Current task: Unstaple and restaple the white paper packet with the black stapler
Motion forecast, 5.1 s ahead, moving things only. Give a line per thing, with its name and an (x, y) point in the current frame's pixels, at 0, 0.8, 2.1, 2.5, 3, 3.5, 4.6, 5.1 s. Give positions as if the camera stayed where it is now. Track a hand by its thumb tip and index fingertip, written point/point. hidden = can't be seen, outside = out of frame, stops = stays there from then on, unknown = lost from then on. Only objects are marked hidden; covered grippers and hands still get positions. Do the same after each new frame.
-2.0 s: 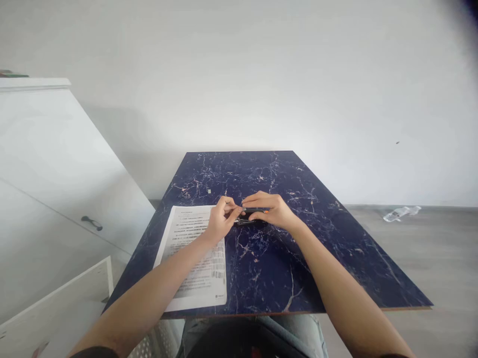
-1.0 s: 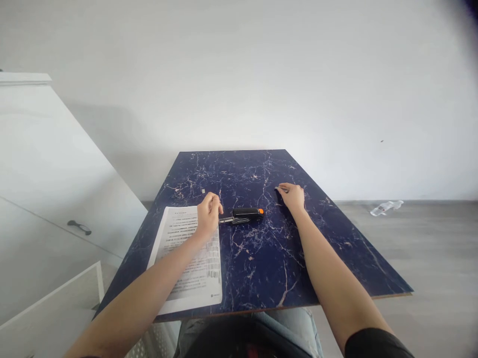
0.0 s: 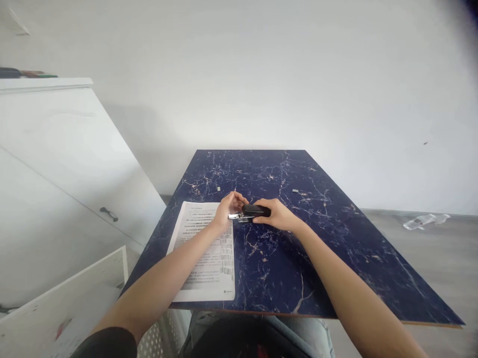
black stapler: (254, 213) (246, 216) (264, 211) (306, 218) (334, 235) (343, 240) stops
left hand: (235, 192)/(242, 201) (234, 195)/(239, 208) (253, 217)/(255, 214) (257, 217)/(250, 225) (257, 215)/(250, 223) (245, 206)/(235, 216) (247, 209)/(240, 218) (251, 216)/(236, 221)
right hand: (254, 221)/(253, 213) (244, 225)/(242, 210) (261, 218)/(258, 209) (303, 223)/(302, 217) (326, 238)/(328, 226) (241, 213)/(245, 219) (241, 214)/(241, 216) (292, 212)/(296, 222)

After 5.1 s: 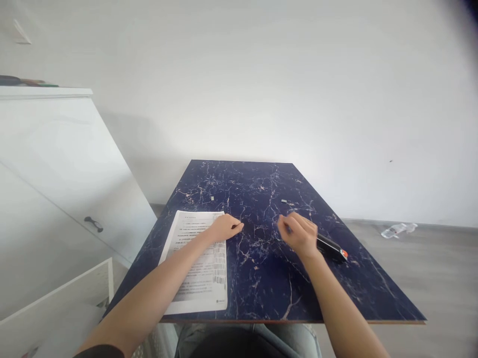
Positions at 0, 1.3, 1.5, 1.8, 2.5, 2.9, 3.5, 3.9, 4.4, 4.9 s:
black stapler: (327, 248) (263, 210) (253, 212) stops
left hand: (244, 225)/(229, 230) (236, 212)/(229, 224) (235, 211)/(228, 223) (234, 209)/(228, 222) (234, 209)/(229, 222) (232, 207)/(225, 220) (239, 218)/(239, 211) (235, 218)/(236, 212) (219, 207)/(218, 201) (212, 204)/(215, 203)
right hand: (281, 221)/(285, 231) (267, 215)/(267, 206) (257, 216)/(256, 207) (255, 218)/(254, 210) (263, 208)/(258, 209) (262, 207)/(259, 209) (260, 207)/(258, 211) (254, 219)/(254, 213) stops

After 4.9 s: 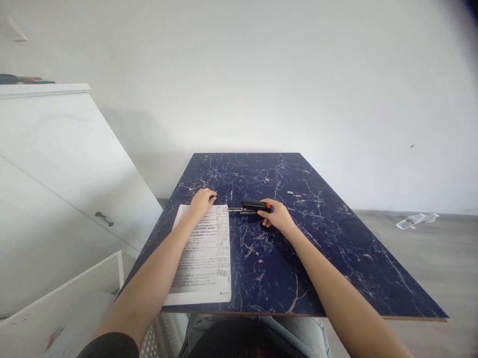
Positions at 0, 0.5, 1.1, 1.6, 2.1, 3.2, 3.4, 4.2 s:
small silver staple strip: (217, 190) (220, 189) (230, 195) (236, 201) (239, 207) (239, 209) (239, 209) hidden
left hand: (215, 197)/(218, 197) (221, 191)/(219, 192) (231, 199)/(231, 195) (238, 204)/(237, 201) (240, 207)/(240, 204) (240, 211)/(239, 209) (239, 212)/(238, 211) (229, 201)/(227, 204)

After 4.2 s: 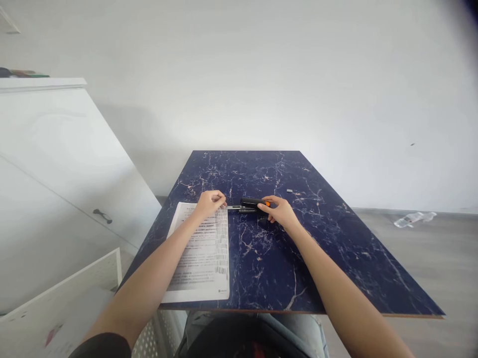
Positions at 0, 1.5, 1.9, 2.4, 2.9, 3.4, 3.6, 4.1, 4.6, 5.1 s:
black stapler: (255, 206) (254, 205) (254, 204) (272, 204) (337, 234) (340, 237) stops
white printed paper packet: (199, 249) (199, 249) (199, 249) (199, 249) (199, 249) (199, 249) (199, 249) (205, 242) (255, 226) (255, 229)
left hand: (227, 199)/(226, 202) (240, 210)/(236, 204) (231, 204)/(230, 206) (229, 207)/(230, 209) (229, 208)/(230, 210) (228, 208)/(230, 210) (228, 208)/(230, 211) (183, 175)/(184, 175) (215, 201)/(218, 203) (216, 202)/(218, 203)
right hand: (259, 206)/(262, 201) (261, 213)/(261, 203) (255, 210)/(256, 199) (273, 208)/(274, 202) (332, 233)/(340, 228) (334, 232)/(347, 226) (274, 246)/(267, 238) (230, 274)/(219, 258) (283, 250)/(269, 238) (285, 251)/(271, 241)

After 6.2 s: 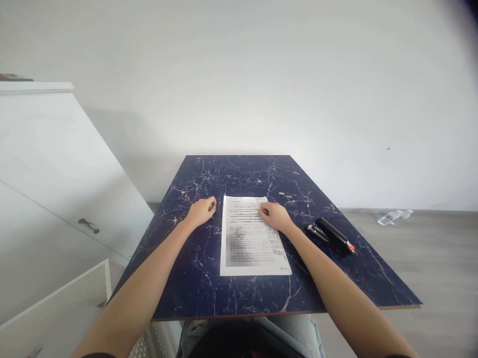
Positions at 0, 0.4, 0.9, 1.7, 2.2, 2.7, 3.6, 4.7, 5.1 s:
black stapler: (330, 237) (330, 237) (330, 237) (330, 237) (327, 232) (281, 218) (269, 213) stops
white printed paper packet: (250, 233) (250, 232) (238, 217) (242, 197) (234, 200) (229, 198) (232, 191) (232, 189) (230, 181)
left hand: (213, 207)/(215, 208) (228, 212)/(224, 212) (219, 196)/(219, 197) (230, 204)/(229, 199) (225, 203)/(225, 198) (222, 201)/(221, 194) (222, 198)/(221, 189) (224, 197)/(222, 185) (218, 195)/(218, 184)
right hand: (262, 211)/(269, 215) (261, 211)/(267, 214) (261, 206)/(261, 202) (264, 204)/(263, 203) (317, 228)/(323, 221) (283, 221)/(281, 218) (262, 217)/(267, 216) (261, 217)/(261, 215) (253, 192)/(254, 185)

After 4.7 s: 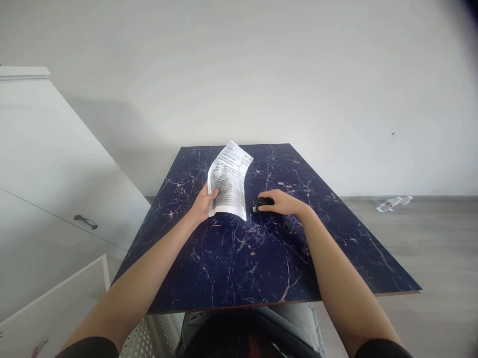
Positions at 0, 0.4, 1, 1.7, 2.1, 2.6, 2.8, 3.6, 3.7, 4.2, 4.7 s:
white printed paper packet: (229, 181) (226, 173) (230, 183) (227, 191) (228, 191) (228, 187) stops
left hand: (220, 190)/(218, 177) (213, 188)/(213, 176) (214, 193)/(210, 175) (219, 205)/(221, 191) (221, 205)/(223, 191) (220, 203)/(222, 189) stops
right hand: (258, 209)/(259, 207) (250, 183)/(251, 176) (249, 194)/(249, 176) (245, 192)/(246, 200) (255, 187)/(260, 199) (256, 189)/(263, 202) (256, 189)/(263, 202) (256, 213)/(255, 200) (257, 214)/(255, 200) (253, 208)/(254, 200) (255, 191)/(257, 200)

